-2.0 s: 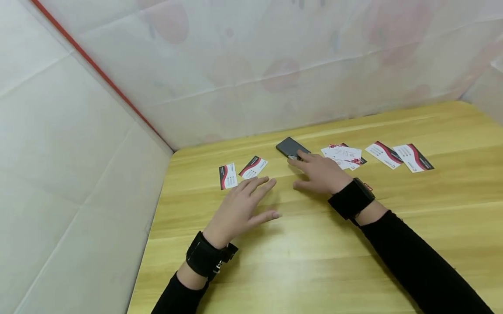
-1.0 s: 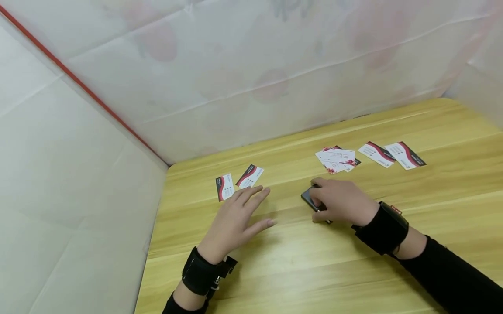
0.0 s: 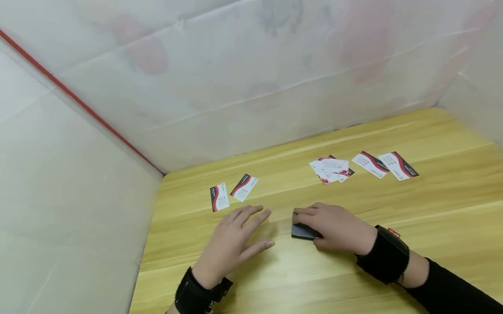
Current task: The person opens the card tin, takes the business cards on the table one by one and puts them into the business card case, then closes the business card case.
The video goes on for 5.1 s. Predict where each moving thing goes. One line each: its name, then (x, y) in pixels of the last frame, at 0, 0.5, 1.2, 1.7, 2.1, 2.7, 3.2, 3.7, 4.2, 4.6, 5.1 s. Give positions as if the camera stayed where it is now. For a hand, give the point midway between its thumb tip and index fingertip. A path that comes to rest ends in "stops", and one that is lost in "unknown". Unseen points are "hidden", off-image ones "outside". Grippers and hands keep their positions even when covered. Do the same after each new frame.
black metal business card case: (309, 226) (309, 225) (311, 229) (313, 231) (313, 230) (311, 239) (307, 231) stops
white floral business card: (334, 166) (334, 166) (334, 166) (334, 166) (334, 166) (334, 166) (334, 166) (334, 166) (334, 166) (334, 166) (334, 181)
white floral business card: (325, 173) (325, 173) (325, 173) (325, 173) (325, 173) (325, 173) (325, 173) (325, 173) (325, 173) (325, 173) (326, 194)
left hand: (276, 231) (287, 245) (308, 238) (305, 242) (307, 239) (299, 231) (299, 222) (299, 230) stops
right hand: (308, 234) (312, 232) (318, 230) (318, 233) (316, 234) (317, 240) (312, 228) (314, 229) (313, 224) (329, 199) (336, 214)

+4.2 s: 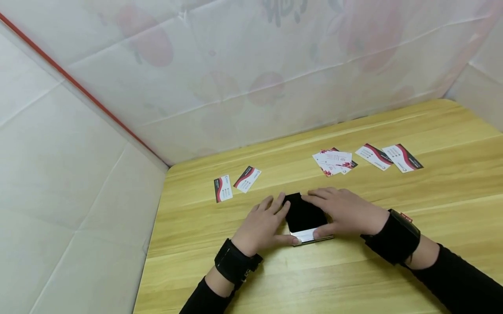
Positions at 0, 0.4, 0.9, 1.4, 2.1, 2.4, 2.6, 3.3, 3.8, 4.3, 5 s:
white floral business card: (336, 158) (336, 158) (336, 174) (334, 179) (332, 196) (332, 197) (330, 198) (333, 187) (333, 179) (325, 181) (329, 180)
white floral business card: (327, 165) (327, 165) (327, 186) (328, 198) (327, 201) (327, 201) (326, 202) (322, 196) stops
right hand: (314, 216) (330, 192) (336, 206) (334, 207) (333, 200) (333, 202) (333, 202) (334, 181) (340, 171) (338, 172) (332, 175)

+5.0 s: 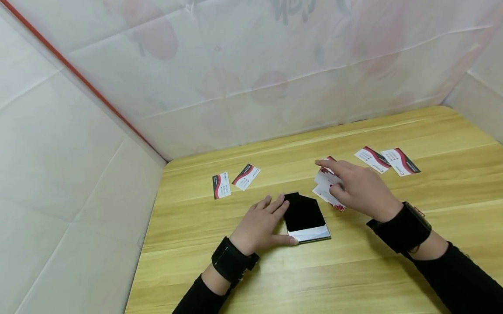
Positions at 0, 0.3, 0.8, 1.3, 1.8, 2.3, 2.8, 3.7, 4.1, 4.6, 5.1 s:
white floral business card: (329, 181) (329, 182) (322, 181) (308, 192) (302, 204) (302, 210) (303, 214) (305, 223) (306, 226) stops
right hand: (332, 175) (336, 178) (333, 173) (328, 187) (322, 197) (317, 202) (317, 205) (322, 217) (322, 219) stops

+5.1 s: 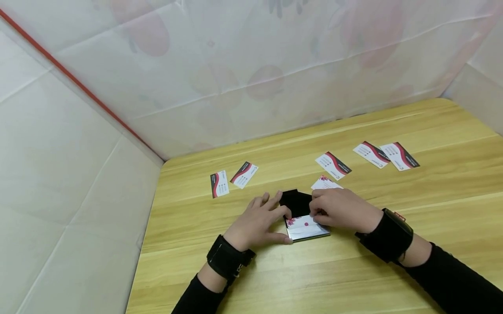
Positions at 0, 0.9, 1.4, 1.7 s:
right hand: (320, 221) (320, 205) (340, 179) (345, 180)

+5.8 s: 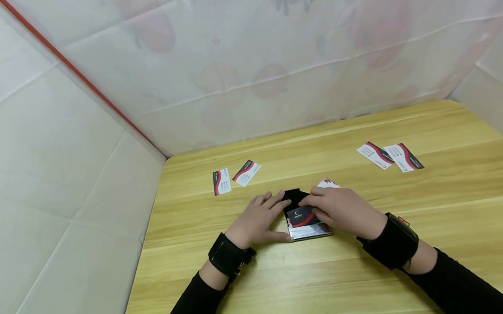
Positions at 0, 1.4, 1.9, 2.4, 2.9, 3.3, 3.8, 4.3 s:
right hand: (312, 209) (310, 214) (310, 216) (310, 220) stops

